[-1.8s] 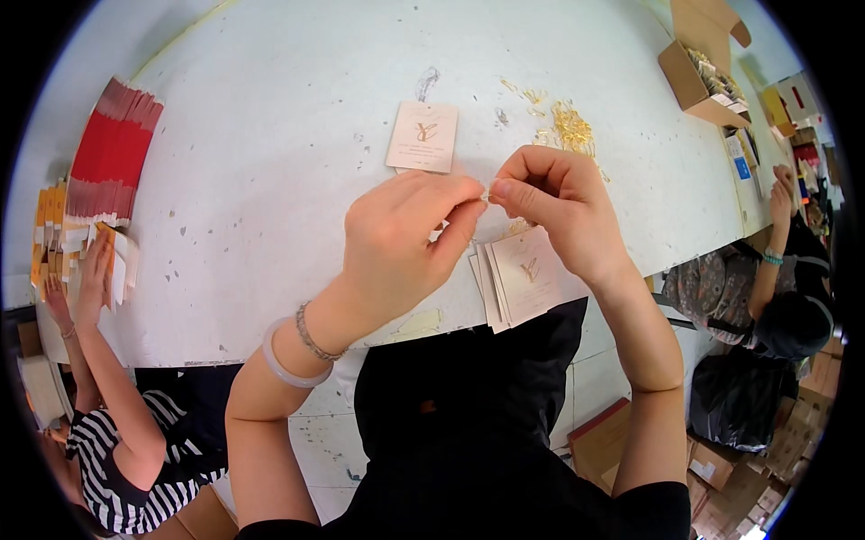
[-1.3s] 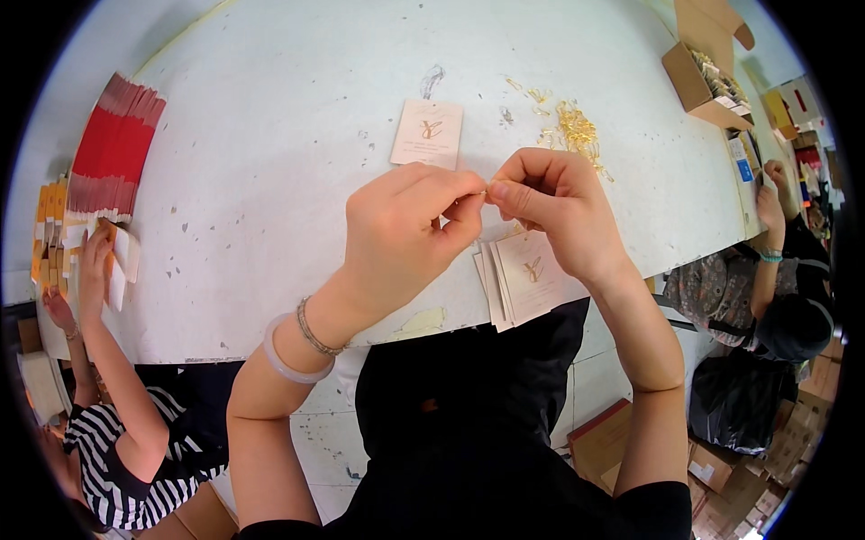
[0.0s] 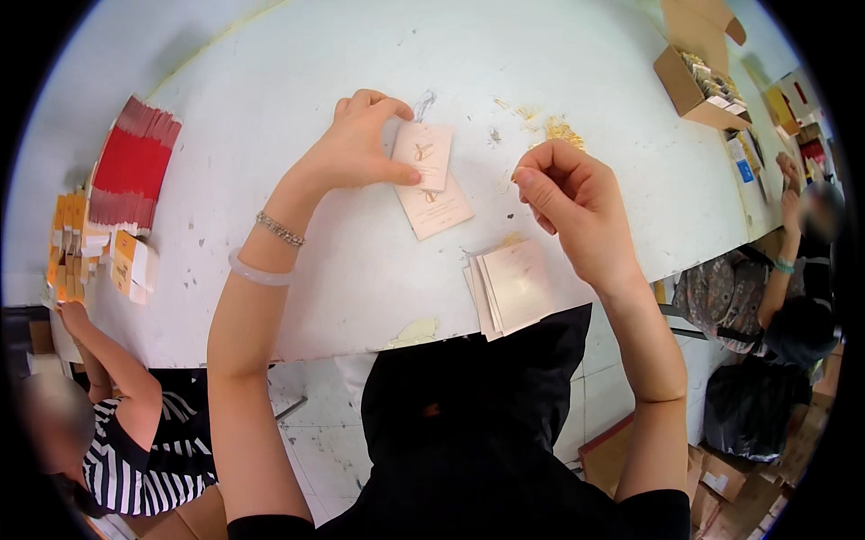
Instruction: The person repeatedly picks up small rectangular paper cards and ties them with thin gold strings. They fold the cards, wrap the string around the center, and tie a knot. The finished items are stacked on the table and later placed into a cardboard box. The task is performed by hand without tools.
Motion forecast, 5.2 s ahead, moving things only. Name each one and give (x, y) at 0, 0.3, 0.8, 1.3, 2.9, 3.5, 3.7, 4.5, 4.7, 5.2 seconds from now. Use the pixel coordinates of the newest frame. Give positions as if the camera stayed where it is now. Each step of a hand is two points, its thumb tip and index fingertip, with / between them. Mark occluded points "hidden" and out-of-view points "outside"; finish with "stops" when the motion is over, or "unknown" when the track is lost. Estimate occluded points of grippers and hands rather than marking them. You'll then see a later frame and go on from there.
pale pink paper tag: (422, 157) (418, 147) (422, 163) (432, 163) (528, 283) stops
small gold safety pin: (514, 177) (493, 160) (437, 124) (434, 108) (518, 247) hidden hidden hidden hidden hidden
small gold safety pin: hidden hidden hidden hidden hidden (549, 178) (502, 191) (488, 170) (476, 174) (478, 180)
left hand: (409, 172)/(396, 120) (411, 133)/(400, 112) (415, 146)/(396, 153) (423, 141)/(411, 139) (501, 286)/(491, 256) (487, 220)/(482, 208) (490, 200)/(490, 190) (473, 171)/(475, 184) stops
right hand: (520, 172)/(523, 186) (500, 160)/(502, 168) (454, 124)/(459, 131) (447, 89)/(457, 91) (579, 180)/(583, 174) (560, 178)/(560, 178) (518, 184)/(516, 185) (513, 176)/(511, 175) (522, 174)/(521, 166) (496, 190)/(487, 175)

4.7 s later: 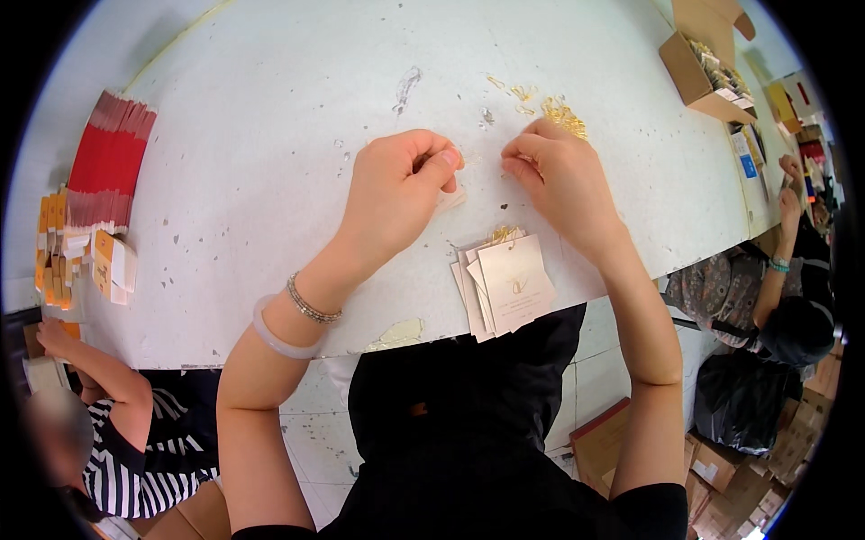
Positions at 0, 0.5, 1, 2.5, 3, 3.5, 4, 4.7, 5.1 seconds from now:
pale pink paper tag: hidden hidden (409, 169) hidden (595, 287) (519, 287) stops
small gold safety pin: (461, 159) (463, 167) (480, 156) (485, 148) (494, 200) (498, 232) (510, 236) hidden hidden
small gold safety pin: hidden hidden hidden hidden hidden hidden (504, 174) (479, 192) (477, 200)
left hand: (450, 155)/(450, 174) (452, 153)/(457, 174) (383, 153)/(354, 142) (455, 183)/(444, 169) (546, 265)/(540, 254) (489, 248)/(476, 246) (480, 240)/(469, 233) (443, 195)/(457, 191) (446, 195)/(457, 193)
right hand: (513, 159)/(511, 150) (483, 178)/(473, 161) (494, 162)/(490, 158) (508, 146)/(493, 132) (607, 208)/(603, 202) (510, 228)/(510, 223) (522, 172)/(518, 163) (491, 187)/(487, 191) (485, 194)/(489, 199)

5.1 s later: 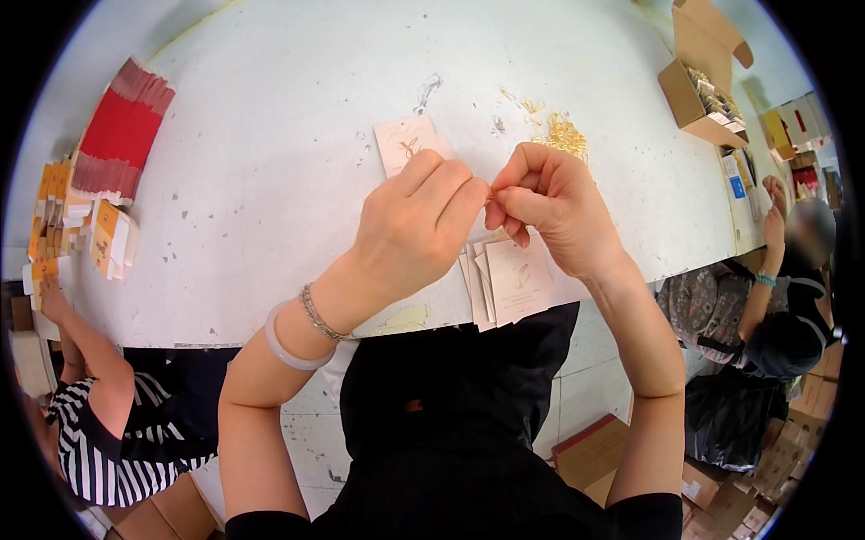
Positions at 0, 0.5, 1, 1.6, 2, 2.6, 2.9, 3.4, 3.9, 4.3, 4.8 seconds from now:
pale pink paper tag: (408, 144) (408, 144) (408, 144) (408, 144) (417, 153) (444, 176) (436, 180) (437, 187) (449, 194) (452, 191) (491, 238)
small gold safety pin: (489, 197) (480, 188) (481, 183) (479, 177) (493, 163) (472, 113) (454, 129) (458, 135) (471, 138) (479, 140) (504, 199)
left hand: (459, 191)/(472, 189) (468, 176)/(467, 178) (461, 178)/(468, 178) (465, 170)/(461, 172) (408, 131)/(395, 120) (442, 158)/(429, 133) (443, 155)/(431, 132) (444, 159)/(436, 135) (449, 162)/(457, 142) (446, 167)/(462, 140) (480, 211)/(488, 195)
right hand: (497, 191)/(501, 196) (492, 191)/(487, 216) (493, 189)/(493, 209) (490, 180)/(489, 204) (499, 166)/(492, 184) (497, 139)/(489, 115) (488, 146)/(479, 134) (482, 147)/(477, 146) (492, 160)/(478, 141) (487, 122)/(475, 131) (510, 183)/(523, 190)

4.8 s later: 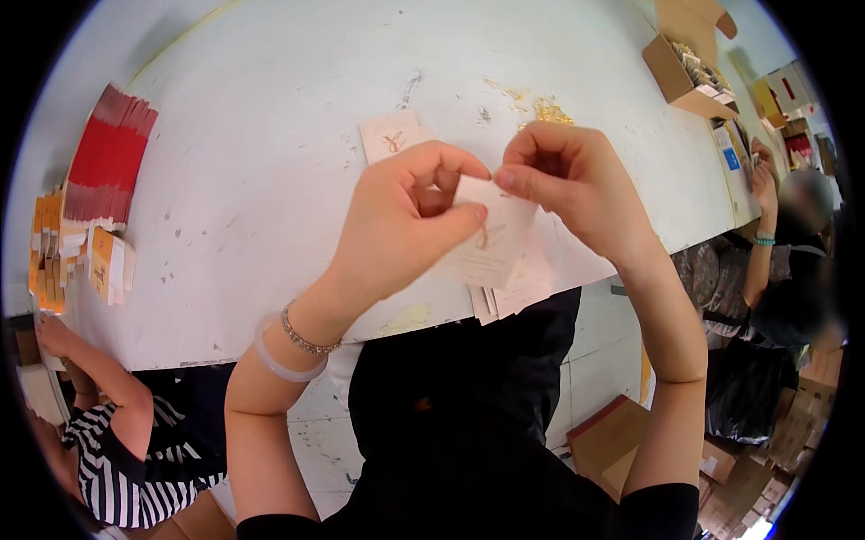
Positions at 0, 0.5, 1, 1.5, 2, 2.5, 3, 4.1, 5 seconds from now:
pale pink paper tag: (485, 232) (524, 300) (521, 318) (518, 271) stops
small gold safety pin: (495, 191) (521, 249) (524, 262) (508, 229) (503, 228) hidden hidden hidden hidden
small gold safety pin: hidden hidden hidden hidden hidden (532, 158) (460, 157) (453, 144) (419, 100)
left hand: (472, 207)/(479, 189) (507, 250)/(506, 248) (507, 274)/(507, 251) (491, 241)/(489, 219) (487, 241)/(485, 211) (464, 191)/(458, 180) (451, 155)/(452, 164) (437, 153)/(438, 152) (392, 126)/(374, 105)
right hand: (500, 175)/(514, 181) (539, 221)/(534, 227) (531, 264)/(525, 256) (515, 223)/(512, 219) (542, 167)/(538, 157) (541, 153)/(542, 149) (468, 159)/(469, 158) (462, 140)/(465, 152) (424, 106)/(434, 117)

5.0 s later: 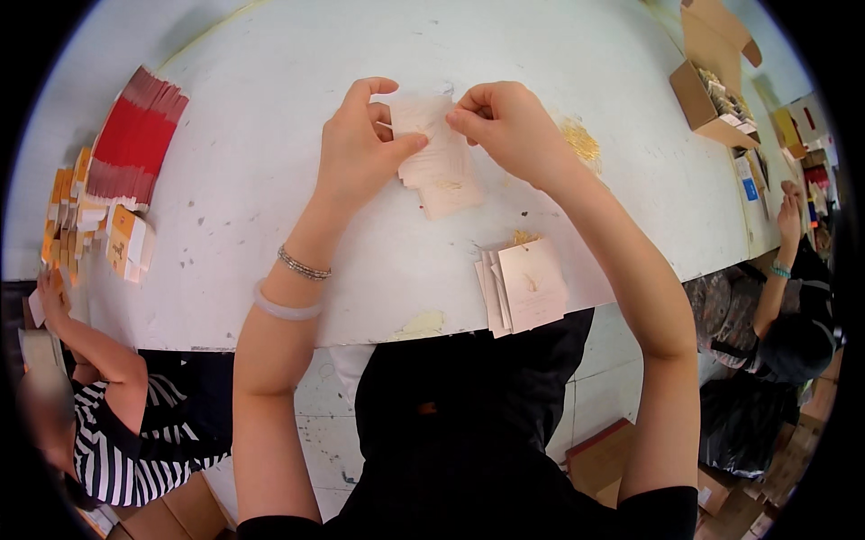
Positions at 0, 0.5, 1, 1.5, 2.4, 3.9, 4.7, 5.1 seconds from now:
pale pink paper tag: (427, 138) (424, 139) (428, 139) (535, 179) (532, 291) stops
pale pink paper tag: hidden hidden hidden (423, 132) hidden (417, 138) (422, 142) (441, 136)
small gold safety pin: (449, 113) (426, 92) (426, 84) (464, 141) (520, 240) (524, 246) hidden hidden
small gold safety pin: hidden hidden hidden hidden hidden (496, 182) (519, 137) (465, 117)
left hand: (421, 136)/(405, 114) (418, 127)/(404, 111) (425, 130)/(409, 100) (414, 133)/(395, 101) (446, 186)/(444, 183) (473, 189)/(484, 189) (411, 144)/(386, 101) (421, 129)/(407, 108)
right hand: (453, 119)/(463, 131) (438, 91)/(446, 100) (433, 72)/(435, 78) (554, 106)/(553, 116) (531, 238)/(536, 238) (499, 179)/(498, 202) (529, 128)/(524, 146) (475, 118)/(477, 129)

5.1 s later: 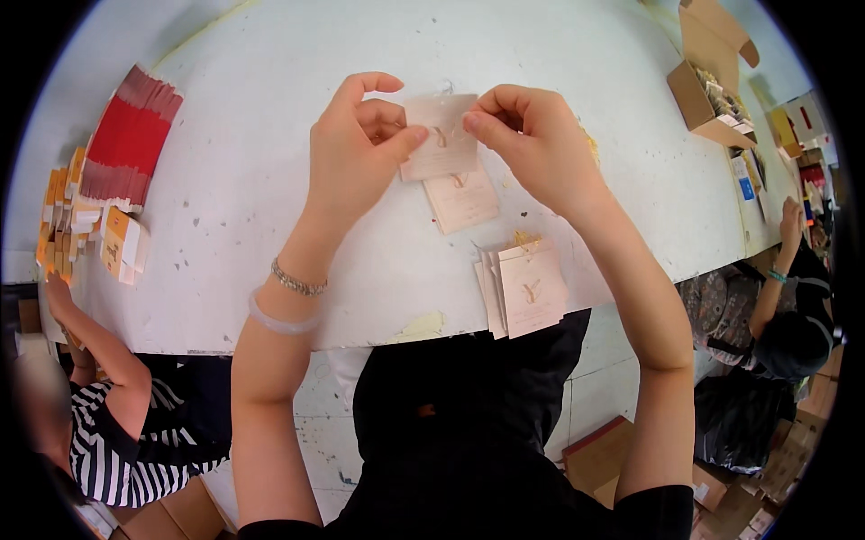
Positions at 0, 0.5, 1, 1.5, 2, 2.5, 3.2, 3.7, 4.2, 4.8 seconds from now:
pale pink paper tag: (439, 136) (454, 149) (582, 284) (564, 276) (535, 283) (532, 283) (516, 277) stops
small gold safety pin: (464, 117) (471, 103) (578, 226) (559, 232) (520, 236) hidden hidden hidden hidden hidden
small gold safety pin: hidden hidden (509, 178) (509, 178) (509, 178) (509, 178) (487, 172) (471, 167) (454, 158) (471, 143)
left hand: (419, 129)/(405, 108) (438, 146)/(438, 121) (534, 343)/(526, 237) (530, 326)/(516, 230) (529, 325)/(514, 236) (525, 318)/(515, 243) (528, 329)/(506, 239) (459, 185)/(458, 169) (443, 151)/(444, 174) (416, 134)/(395, 114)
right hand: (474, 118)/(475, 129) (480, 98)/(489, 108) (581, 224)/(578, 230) (564, 227)/(561, 234) (543, 233)/(541, 222) (553, 286)/(550, 228) (512, 175)/(509, 160) (490, 161)/(490, 159) (477, 176)/(472, 162) (481, 143)/(480, 141)

